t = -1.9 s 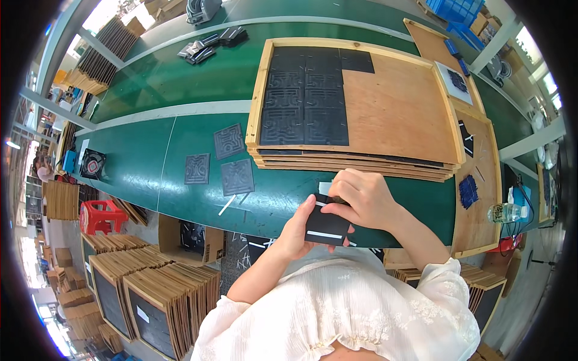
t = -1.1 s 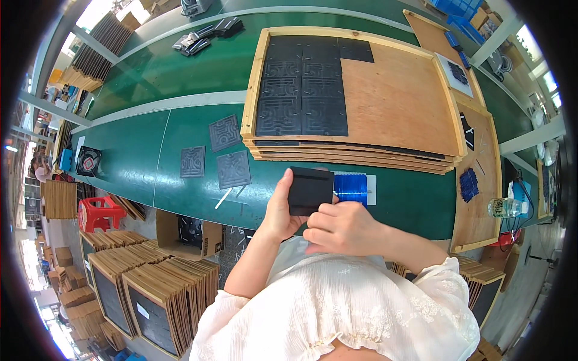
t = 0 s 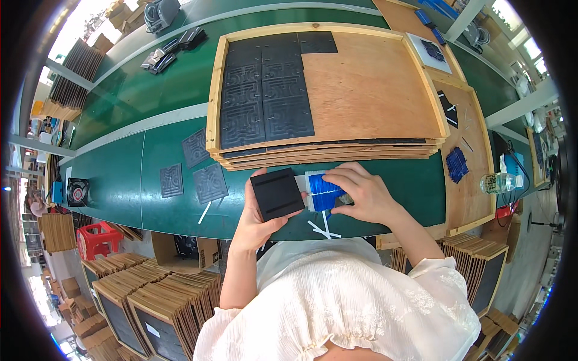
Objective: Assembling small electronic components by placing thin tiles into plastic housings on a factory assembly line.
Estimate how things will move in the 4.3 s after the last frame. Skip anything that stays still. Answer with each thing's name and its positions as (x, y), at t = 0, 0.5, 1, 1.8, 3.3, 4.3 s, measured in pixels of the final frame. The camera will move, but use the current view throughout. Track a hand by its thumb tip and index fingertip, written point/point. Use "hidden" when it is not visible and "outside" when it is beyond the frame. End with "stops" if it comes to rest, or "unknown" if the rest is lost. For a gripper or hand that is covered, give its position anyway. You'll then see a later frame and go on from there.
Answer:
black square backing plate: (277, 194) (293, 191) (301, 195) (306, 196) (309, 194) (314, 186)
blue solar cell tile: (327, 191) (321, 197) (302, 197) (305, 196) (303, 194) (314, 185)
small brass-colored scraper: hidden (350, 204) (336, 206) (336, 207) (344, 196) (335, 181)
left hand: (287, 221)/(264, 166) (303, 218)/(281, 165) (312, 220)/(291, 166) (315, 224)/(292, 166) (303, 204)/(295, 166) (304, 199)/(293, 164)
right hand: (334, 212)/(327, 179) (331, 218)/(325, 179) (320, 218)/(311, 179) (320, 220)/(308, 182) (325, 209)/(316, 172) (312, 195)/(317, 149)

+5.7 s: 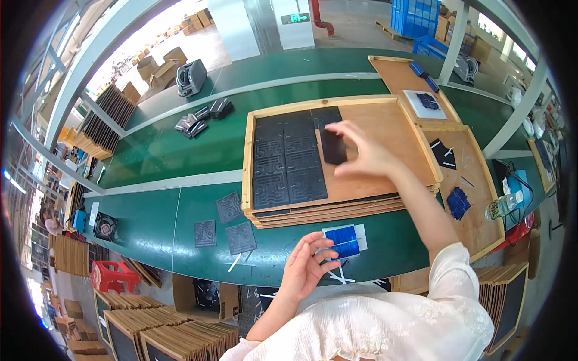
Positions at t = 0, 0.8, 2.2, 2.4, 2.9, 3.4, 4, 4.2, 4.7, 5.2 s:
black square backing plate: (333, 146) (332, 131) stops
black square backing plate: (240, 238) (240, 238) (320, 261) (327, 265) (318, 258) (295, 247) (290, 247) (292, 246) (297, 244) (322, 247)
left hand: (302, 244)/(319, 234) (283, 256)/(275, 234) (300, 249)/(324, 243) (306, 248)/(333, 251) (298, 243)/(322, 242) (266, 238)/(287, 224) (299, 268)/(278, 223) (304, 269)/(280, 223) (310, 264)/(286, 223) (330, 267)/(313, 222)
right hand: (337, 178)/(328, 132) (344, 146)/(336, 111) (317, 254)/(324, 238) (320, 259)/(326, 247) (315, 272)/(317, 262) (315, 295)/(318, 280) (348, 259)/(343, 235) (348, 261)/(341, 234) (349, 260)/(342, 231) (337, 265)/(330, 232)

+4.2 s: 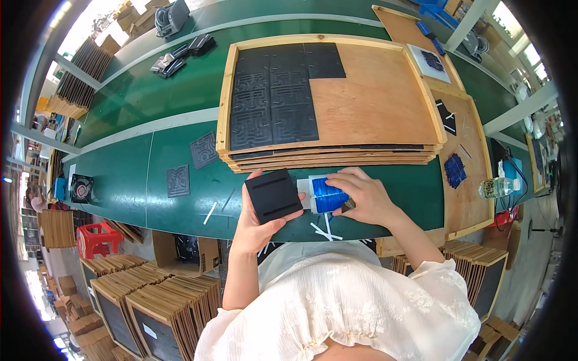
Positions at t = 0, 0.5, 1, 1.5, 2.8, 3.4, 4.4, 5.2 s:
black square backing plate: (274, 195) (279, 192) (307, 197) (308, 196) (312, 197) (313, 197) (318, 194) (319, 193)
blue solar cell tile: (330, 194) (330, 193) (320, 196) (318, 195) (316, 196) (316, 196) stops
small brass-colored scraper: (348, 206) (354, 204) (346, 207) (342, 208) (344, 206) (344, 206) (351, 188) (347, 186)
left hand: (286, 223)/(260, 168) (293, 217)/(268, 168) (316, 221)/(298, 168) (317, 222)/(299, 169) (322, 223)/(302, 169) (320, 224)/(300, 169) (304, 204)/(302, 168) (309, 206)/(302, 169)
right hand: (336, 215)/(329, 184) (337, 214)/(332, 181) (325, 220)/(320, 181) (324, 218)/(317, 182) (324, 215)/(314, 182) (326, 213)/(315, 181) (325, 198)/(326, 163) (320, 197)/(325, 158)

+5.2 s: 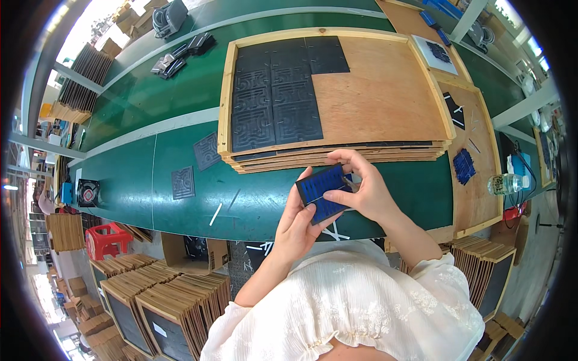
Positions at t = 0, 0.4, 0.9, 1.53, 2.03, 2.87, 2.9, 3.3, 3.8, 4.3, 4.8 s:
black square backing plate: (324, 193) (324, 190) (329, 191) (333, 79) stops
black square backing plate: (207, 151) (207, 151) (207, 151) (207, 151) (207, 151) (284, 205) (287, 202) (296, 201) (299, 204) (290, 193) (283, 189)
small brass-colored scraper: (353, 185) (368, 175) (377, 187) (354, 78) (368, 84) (321, 205) (321, 204) hidden hidden hidden (325, 248)
left hand: (314, 206)/(307, 168) (310, 205)/(301, 169) (303, 199)/(306, 199) (298, 203)/(313, 194) (227, 164)/(220, 156) (259, 197)/(258, 186) (260, 195)/(260, 183) (262, 192)/(295, 177) (261, 192)/(309, 176) (277, 195)/(295, 169) (301, 207)/(264, 161)
right hand: (325, 197)/(330, 157) (341, 187)/(342, 167) (347, 205)/(341, 156) (341, 98)/(332, 55) (345, 95)/(341, 55) (301, 219)/(297, 202) (301, 217)/(297, 200) (304, 223)/(306, 208) (310, 190)/(323, 178) (298, 251)/(304, 238) (316, 249)/(310, 238)

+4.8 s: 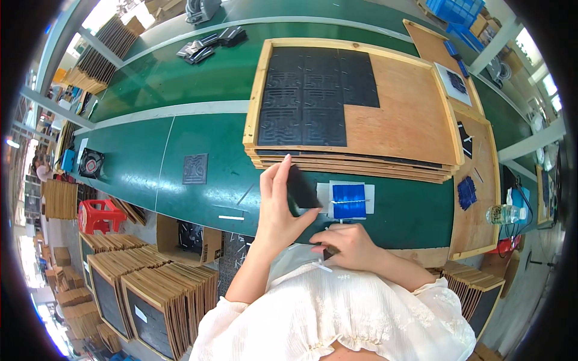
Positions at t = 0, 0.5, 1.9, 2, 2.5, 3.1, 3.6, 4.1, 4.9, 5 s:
black square backing plate: (301, 189) (302, 192) (326, 198) (326, 198) (331, 200) (333, 201) (333, 202) (337, 201) (338, 196) (338, 196)
small brass-colored scraper: (330, 253) (364, 213) (362, 212) (361, 212) (362, 212) (364, 210) (364, 210) (366, 211) (371, 194) (371, 194)
left hand: (314, 209)/(287, 158) (312, 218)/(285, 161) (333, 223)/(315, 168) (333, 224)/(315, 168) (337, 227)/(319, 170) (338, 229)/(320, 170) (338, 230)/(320, 171) (328, 209)/(322, 172) (331, 207)/(318, 170) (331, 206)/(318, 170)
right hand: (320, 253)/(317, 241) (350, 220)/(350, 191) (341, 221)/(342, 186) (341, 220)/(342, 186) (341, 223)/(340, 187) (344, 220)/(341, 186) (344, 220)/(342, 186) (350, 218)/(343, 185) (350, 199)/(357, 171) (350, 198)/(356, 171)

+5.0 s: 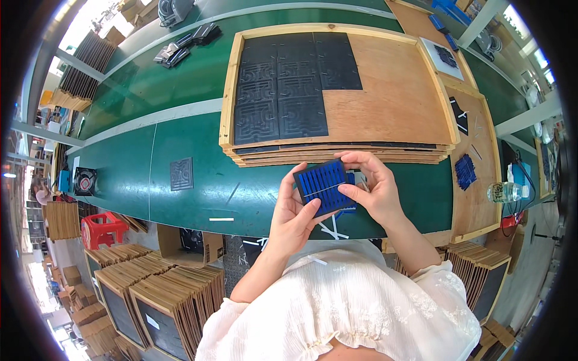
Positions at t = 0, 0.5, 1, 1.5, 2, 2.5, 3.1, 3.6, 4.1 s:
black square backing plate: (324, 189) (324, 188) (324, 186) (323, 189) (327, 182) (343, 97) stops
black square backing plate: (182, 173) (182, 173) (182, 173) (182, 173) (182, 173) (182, 173) (182, 173) (186, 172) (292, 196)
small brass-colored scraper: (360, 183) (361, 184) (355, 184) (369, 173) (377, 171) (365, 104) (372, 98) (376, 158) (330, 187)
left hand: (319, 200)/(302, 163) (312, 196)/(302, 164) (312, 198)/(303, 166) (310, 201)/(300, 167) (304, 193)/(306, 192) (297, 194)/(316, 184) (274, 187)/(273, 172) (198, 176)/(165, 169) (306, 216)/(267, 182)
right hand: (338, 190)/(342, 160) (335, 192)/(341, 158) (324, 198)/(336, 149) (340, 181)/(343, 157) (348, 185)/(349, 151) (343, 135)/(340, 78) (355, 116)/(352, 69) (347, 169)/(345, 136) (302, 203)/(306, 188)

